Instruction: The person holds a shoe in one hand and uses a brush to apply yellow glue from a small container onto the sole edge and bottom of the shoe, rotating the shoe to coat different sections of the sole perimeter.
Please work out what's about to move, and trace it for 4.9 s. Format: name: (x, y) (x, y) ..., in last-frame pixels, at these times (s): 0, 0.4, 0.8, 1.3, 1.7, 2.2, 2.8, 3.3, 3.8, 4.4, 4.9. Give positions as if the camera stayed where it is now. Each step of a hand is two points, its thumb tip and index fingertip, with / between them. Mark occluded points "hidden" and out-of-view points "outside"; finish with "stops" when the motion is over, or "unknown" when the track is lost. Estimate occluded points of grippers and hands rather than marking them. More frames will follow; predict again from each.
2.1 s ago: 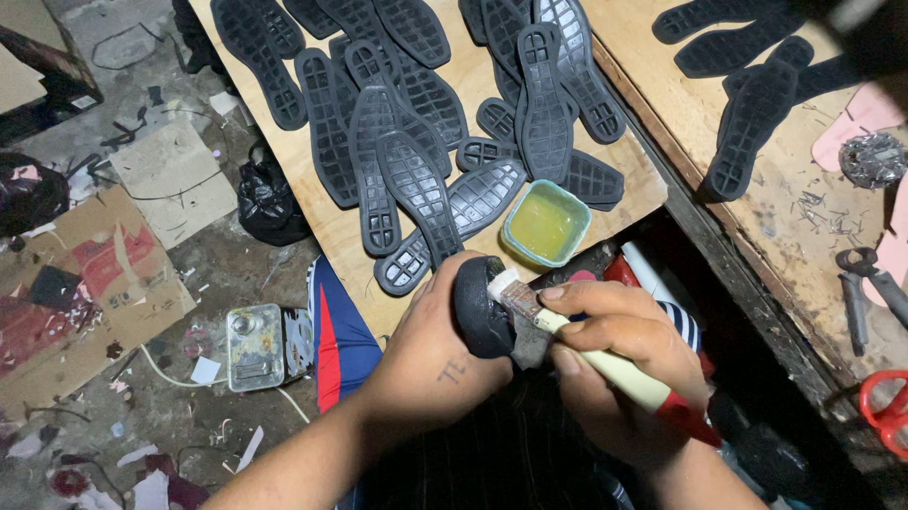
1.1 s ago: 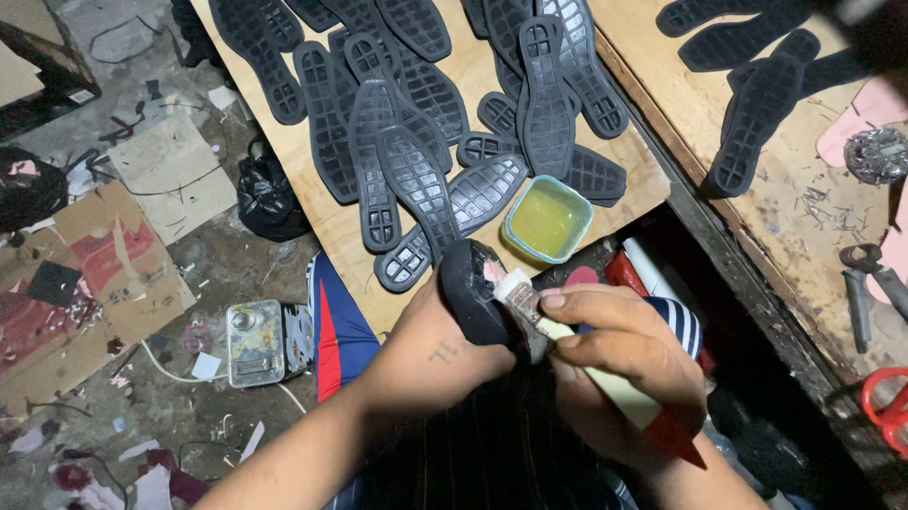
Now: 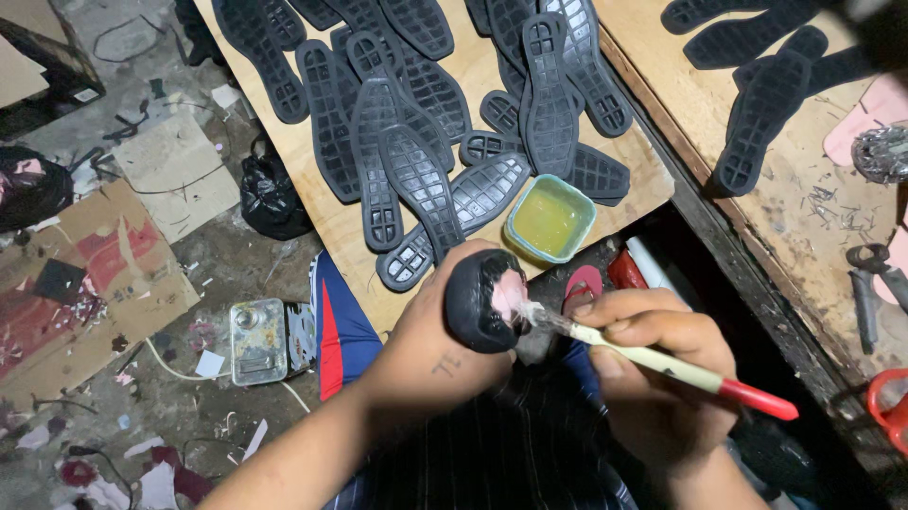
black shoe with brown-edged strap and pink underside: (484, 300) (487, 306) (484, 301) (476, 299) (482, 304) (503, 288) (489, 290) (502, 290) stops
cream paintbrush with red tip: (653, 358) (632, 402) (615, 396) (645, 343) (624, 315) (650, 308) (646, 318) (680, 258) (699, 269) (682, 294) (659, 306)
left hand: (510, 346)/(506, 263) (501, 338)/(494, 236) (498, 328)/(483, 235) (492, 337)/(482, 240) (494, 344)/(494, 245) (525, 344)/(485, 181) (511, 325)/(479, 176) (515, 345)/(506, 187) (520, 345)/(508, 185) (521, 335)/(503, 179) (521, 335)/(498, 182)
right hand: (591, 346)/(618, 329) (570, 374)/(605, 367) (560, 374)/(587, 362) (590, 334)/(604, 318) (593, 328)/(589, 303) (619, 316)/(622, 289) (599, 299)/(600, 275) (646, 259)/(651, 238) (639, 262)/(655, 250) (618, 284)/(643, 260) (599, 292)/(621, 272)

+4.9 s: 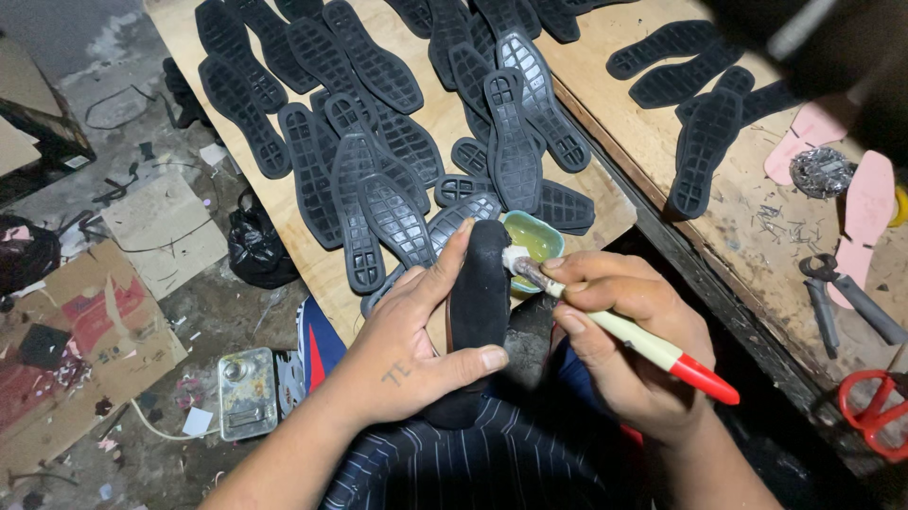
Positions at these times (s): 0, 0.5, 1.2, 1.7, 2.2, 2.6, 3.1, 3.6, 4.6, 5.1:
black shoe with brown-edged strap and pink underside: (475, 323) (474, 326) (470, 324) (471, 319) (474, 319) (474, 321) (454, 314) (409, 348) (459, 318) (467, 324)
cream paintbrush with red tip: (619, 326) (610, 323) (597, 331) (608, 334) (599, 334) (595, 328) (605, 286) (540, 251) (627, 246) (633, 272)
left hand: (498, 364)/(466, 222) (497, 353)/(463, 216) (492, 344)/(452, 217) (497, 347)/(450, 213) (499, 349)/(456, 217) (501, 353)/(459, 220) (458, 317)/(433, 219) (354, 307)/(403, 296) (449, 320)/(459, 249) (466, 348)/(467, 259)
right hand: (565, 317)/(581, 297) (563, 311)/(579, 291) (549, 323)/(561, 302) (561, 319)/(578, 300) (550, 317)/(567, 298) (549, 312)/(565, 293) (561, 286)/(576, 265) (528, 254)/(537, 244) (612, 251)/(613, 230) (597, 275)/(611, 253)

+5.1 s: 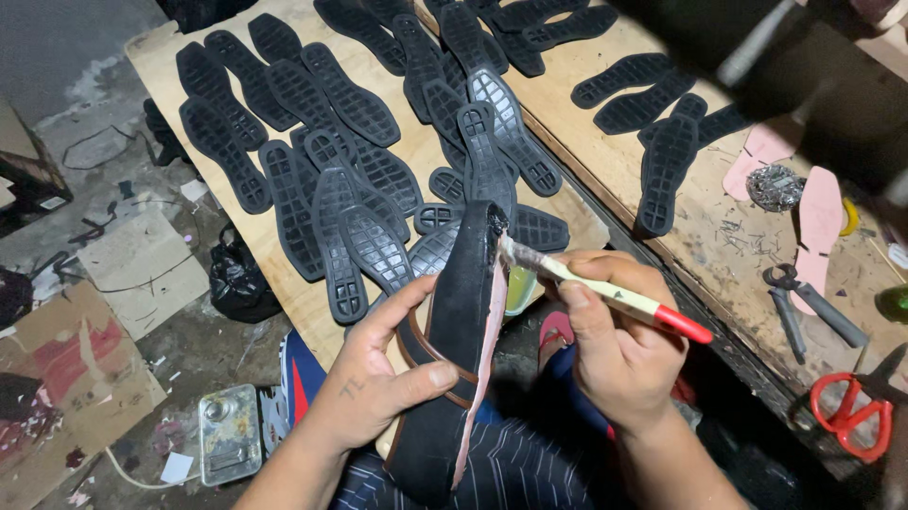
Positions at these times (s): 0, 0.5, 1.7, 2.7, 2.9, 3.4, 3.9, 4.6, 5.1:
cream paintbrush with red tip: (603, 290) (590, 295) (590, 289) (582, 330) (591, 303) (579, 308) (584, 294) (573, 309) (566, 324)
left hand: (448, 373)/(447, 284) (453, 376)/(446, 284) (450, 371)/(443, 285) (439, 356)/(433, 285) (450, 365)/(447, 290) (451, 360)/(443, 287) (454, 362)/(449, 288) (447, 351)/(446, 283) (443, 339)/(448, 284)
right hand: (570, 295)/(581, 273) (556, 293)/(566, 270) (560, 293)/(564, 269) (553, 334)/(555, 314) (560, 308)/(568, 284) (551, 313)/(555, 291) (555, 301)/(561, 279) (545, 316)/(549, 294) (539, 331)/(539, 309)

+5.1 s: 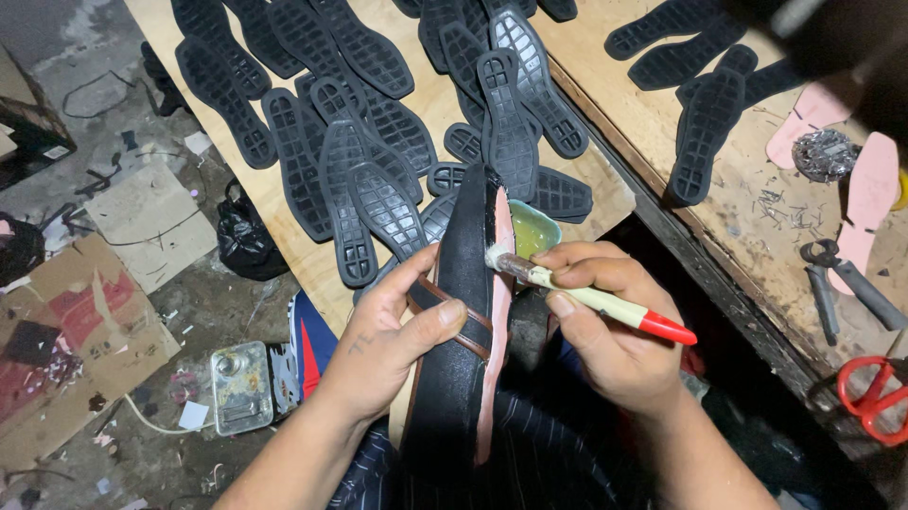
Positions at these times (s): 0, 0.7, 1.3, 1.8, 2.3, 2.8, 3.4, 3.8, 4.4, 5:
black shoe with brown-edged strap and pink underside: (460, 319) (460, 319) (455, 313) (453, 306) (453, 305) (453, 306) (454, 304) (459, 320) (435, 320) (394, 337)
cream paintbrush with red tip: (590, 297) (592, 294) (585, 308) (580, 319) (592, 323) (587, 320) (608, 311) (634, 228) (626, 252) (555, 233)
left hand: (457, 308)/(463, 250) (458, 311)/(465, 255) (452, 302)/(455, 243) (448, 294)/(454, 237) (449, 296)/(450, 235) (451, 304)/(451, 238) (445, 305)/(455, 237) (448, 319)/(474, 254) (389, 315)/(444, 255) (335, 322)/(407, 278)
right hand: (560, 304)/(562, 281) (560, 298)/(566, 275) (551, 313)/(558, 293) (546, 324)/(549, 306) (553, 325)/(559, 308) (552, 322)/(559, 303) (571, 317)/(578, 302) (596, 230)/(613, 212) (593, 256)/(595, 245) (548, 240)/(556, 227)

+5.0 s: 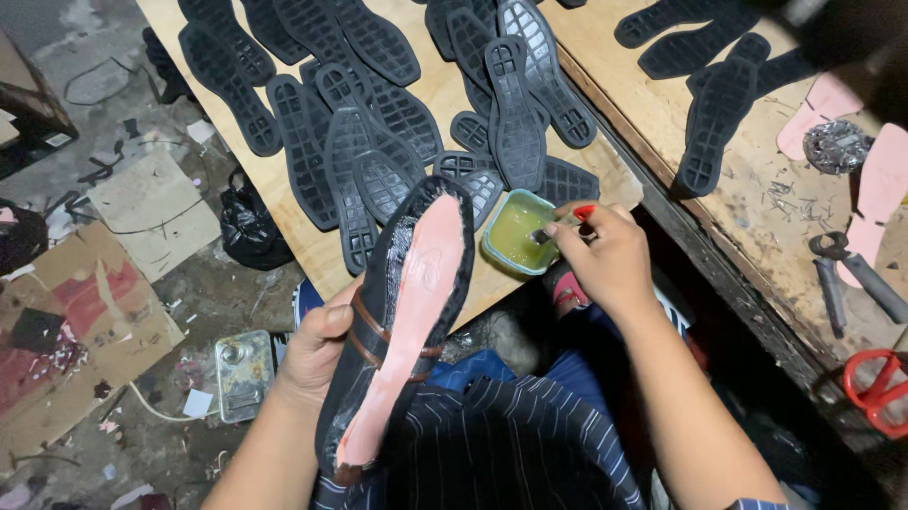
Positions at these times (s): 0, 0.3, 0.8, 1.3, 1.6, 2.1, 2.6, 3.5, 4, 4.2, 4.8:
black shoe with brown-edged strap and pink underside: (400, 326) (400, 308) (416, 292) (456, 284) (457, 283) (455, 287) (451, 293) (454, 292) (453, 290) stops
cream paintbrush with red tip: (562, 224) (540, 227) (603, 266) (603, 349) (614, 309) (596, 340) (597, 331) (597, 327) (583, 347) (565, 367) (606, 304)
left hand: (342, 310)/(413, 267) (345, 299)/(394, 266) (369, 287)/(413, 253) (426, 298)/(445, 229) (436, 304)/(436, 231) (438, 300)/(435, 235) (434, 296)/(439, 239) (436, 294)/(446, 242) (432, 282)/(445, 239) (427, 275)/(436, 238) (439, 287)/(433, 237)
right hand: (555, 230)/(562, 218) (531, 234)/(541, 221) (601, 257)/(596, 257) (568, 341)/(588, 326) (569, 319)/(575, 299) (548, 345)/(551, 326) (549, 337)/(555, 318) (548, 329)/(555, 311) (529, 343)/(543, 322) (515, 358)/(525, 334) (559, 316)/(564, 296)

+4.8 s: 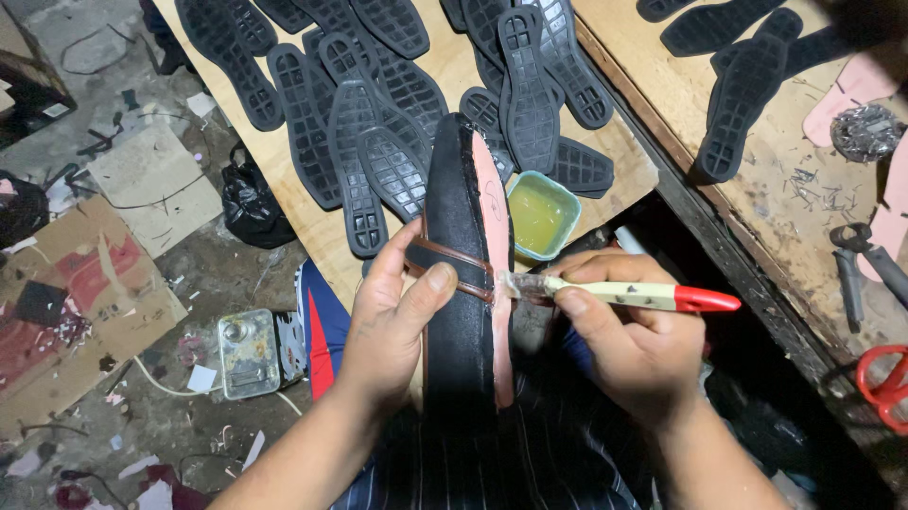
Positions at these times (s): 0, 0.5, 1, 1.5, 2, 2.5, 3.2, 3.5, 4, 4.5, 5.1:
black shoe with brown-edged strap and pink underside: (463, 269) (460, 260) (462, 269) (461, 269) (462, 270) (460, 262) (462, 266) (462, 259) (455, 244) (459, 240) (452, 237)
cream paintbrush with red tip: (619, 293) (582, 358) (620, 325) (607, 352) (608, 324) (614, 351) (616, 331) (613, 325) (605, 374) (595, 343) (590, 353)
left hand: (446, 272)/(440, 219) (446, 268)/(430, 210) (456, 274)/(440, 217) (452, 273)/(439, 217) (449, 266)/(450, 219) (447, 256)/(442, 209) (454, 271)/(441, 214) (452, 262)/(443, 207) (445, 255)/(428, 195) (452, 254)/(435, 192) (444, 241)/(429, 188)
right hand: (570, 304)/(575, 284) (537, 336)/(556, 319) (569, 331)/(579, 312) (553, 340)/(567, 325) (561, 326)/(571, 306) (550, 344)/(561, 330) (562, 328)/(574, 313) (562, 323)/(572, 304) (544, 359)/(555, 343) (542, 330)/(557, 312) (537, 344)/(550, 330)

